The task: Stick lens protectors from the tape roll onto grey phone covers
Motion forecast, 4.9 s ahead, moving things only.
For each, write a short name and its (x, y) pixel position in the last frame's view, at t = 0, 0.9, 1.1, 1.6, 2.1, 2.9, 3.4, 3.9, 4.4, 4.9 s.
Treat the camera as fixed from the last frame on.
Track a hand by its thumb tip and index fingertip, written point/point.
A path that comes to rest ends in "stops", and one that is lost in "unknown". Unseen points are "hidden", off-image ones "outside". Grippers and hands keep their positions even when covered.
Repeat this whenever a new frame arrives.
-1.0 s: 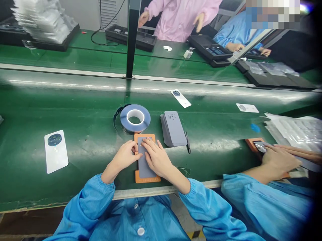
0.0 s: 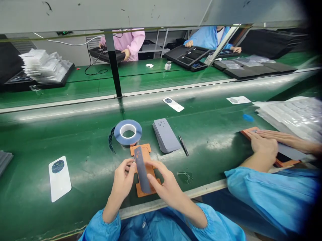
grey and white phone cover: (142, 170) (144, 109) (143, 110) (159, 110) stops
blue tape roll: (128, 132) (128, 132) (127, 133) (111, 137) stops
round black lens protector: hidden (143, 101) (141, 104) (156, 106) stops
round black lens protector: hidden hidden hidden hidden (123, 172) (126, 168) (142, 159) (141, 155) stops
left hand: (134, 163)/(135, 162) (124, 145)/(124, 136) (125, 145)/(125, 139) (107, 152)/(98, 143) (121, 171)/(119, 165) (120, 157)/(119, 159) (130, 161)/(128, 160) (137, 156)/(134, 157) stops
right hand: (149, 174)/(145, 162) (151, 112)/(151, 106) (148, 115)/(150, 110) (139, 151)/(135, 148) (124, 169)/(118, 162) (137, 165)/(131, 166) (148, 158)/(146, 156) (147, 154)/(143, 152) stops

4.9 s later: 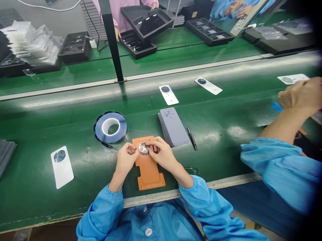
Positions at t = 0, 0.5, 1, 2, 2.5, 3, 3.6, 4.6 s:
grey and white phone cover: (174, 127) (174, 127) (174, 127) (146, 163) (146, 164) (145, 165) (127, 169) (133, 104)
round black lens protector: (144, 148) (145, 148) (145, 149) (145, 149) hidden hidden (130, 153) (134, 97)
left hand: (139, 150)/(135, 151) (138, 150)/(135, 151) (136, 153)/(135, 152) (131, 148)/(133, 152) (139, 159)/(133, 154) (139, 159)/(134, 155) (130, 147)/(133, 153) (107, 147)/(100, 137)
right hand: (150, 148)/(146, 145) (150, 146)/(152, 145) (163, 141)/(160, 138) (146, 153)/(144, 143) (148, 155)/(141, 143) (152, 156)/(147, 147) (145, 170)/(140, 163) (143, 113)/(144, 110)

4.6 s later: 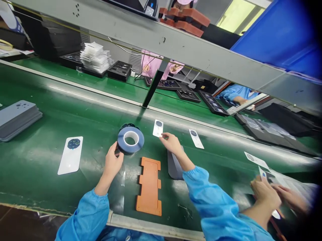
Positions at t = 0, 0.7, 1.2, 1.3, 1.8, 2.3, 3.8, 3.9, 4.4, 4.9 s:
grey and white phone cover: (158, 128) (187, 136) stops
blue tape roll: (131, 139) (137, 137) stops
round black lens protector: (159, 123) (187, 132) stops
round black lens protector: hidden (131, 163) (134, 167) (136, 168) (150, 170) stops
left hand: (121, 152)/(118, 141) (133, 159)/(132, 159) (137, 160)/(134, 162) (138, 159)/(134, 161) (144, 166)/(143, 166) (146, 168)/(144, 167) stops
right hand: (161, 138)/(161, 136) (144, 159)/(145, 147) (141, 165)/(138, 164) (143, 169)/(141, 168) (156, 173)/(154, 167) (156, 171)/(154, 164) (157, 170)/(158, 165) (157, 170)/(159, 166) (158, 169)/(159, 165) (172, 167)/(171, 163)

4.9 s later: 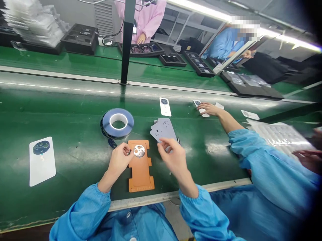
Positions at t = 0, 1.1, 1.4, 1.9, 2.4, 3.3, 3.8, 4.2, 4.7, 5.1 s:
grey and white phone cover: (168, 132) (179, 134) (144, 166) (140, 165) (141, 165) (140, 166) stops
left hand: (132, 152)/(130, 152) (130, 152)/(129, 153) (128, 147)/(130, 152) (135, 159)/(129, 153) stops
right hand: (159, 145)/(158, 140) (175, 123)/(179, 113) (146, 152)/(146, 141) (144, 156)/(142, 144) (144, 157)/(136, 146) (138, 149)/(137, 145) (138, 150)/(137, 147) (148, 146)/(145, 141) (143, 149)/(142, 146) (144, 144)/(142, 145)

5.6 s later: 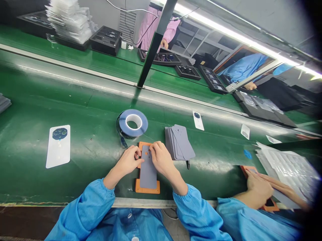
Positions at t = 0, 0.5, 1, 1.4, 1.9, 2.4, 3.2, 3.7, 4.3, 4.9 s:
grey and white phone cover: (148, 167) (149, 167) (151, 167) (140, 175) (101, 146) (98, 141) (98, 141) (98, 141) hidden hidden
round black lens protector: hidden hidden hidden hidden hidden hidden (131, 157) (152, 158) (150, 153) (150, 154)
left hand: (143, 160)/(140, 158) (139, 155)/(140, 156) (144, 154)/(145, 158) (146, 160)/(142, 153) (97, 134)/(92, 129) (124, 150)/(115, 145) (133, 169)/(131, 163) (134, 165)/(129, 157) (145, 153)/(142, 153) (145, 154)/(141, 154)
right hand: (154, 146)/(150, 150) (151, 147)/(145, 147) (158, 165)/(156, 160) (149, 178)/(144, 165) (158, 176)/(153, 168) (167, 163)/(162, 159) (138, 156)/(135, 154) (157, 158)/(156, 152) (156, 153)/(155, 149) (156, 153)/(157, 150)

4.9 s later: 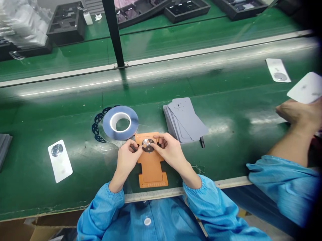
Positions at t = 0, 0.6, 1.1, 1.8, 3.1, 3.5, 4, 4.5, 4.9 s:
grey and white phone cover: (189, 118) (189, 118) (187, 119) (157, 159) (153, 165) (139, 171) (135, 120) (136, 95) (136, 95)
blue tape roll: (120, 123) (120, 123) (120, 123) (87, 129) (91, 126) stops
round black lens protector: (148, 145) (148, 146) (148, 146) (148, 146) hidden (141, 152) (130, 108) (132, 86) (132, 86)
left hand: (141, 148)/(137, 149) (140, 148)/(137, 150) (139, 150)/(137, 151) (112, 146)/(108, 138) (144, 168)/(143, 155) (133, 166)/(137, 156) (109, 166)/(102, 155) (98, 165)/(92, 151) (102, 180)/(99, 162)
right hand: (153, 143)/(154, 140) (166, 141)/(161, 137) (176, 114)/(174, 103) (158, 139)/(153, 130) (157, 161)/(156, 148) (156, 180)/(150, 165) (145, 123)/(143, 113) (138, 140)/(138, 128) (128, 150)/(125, 133)

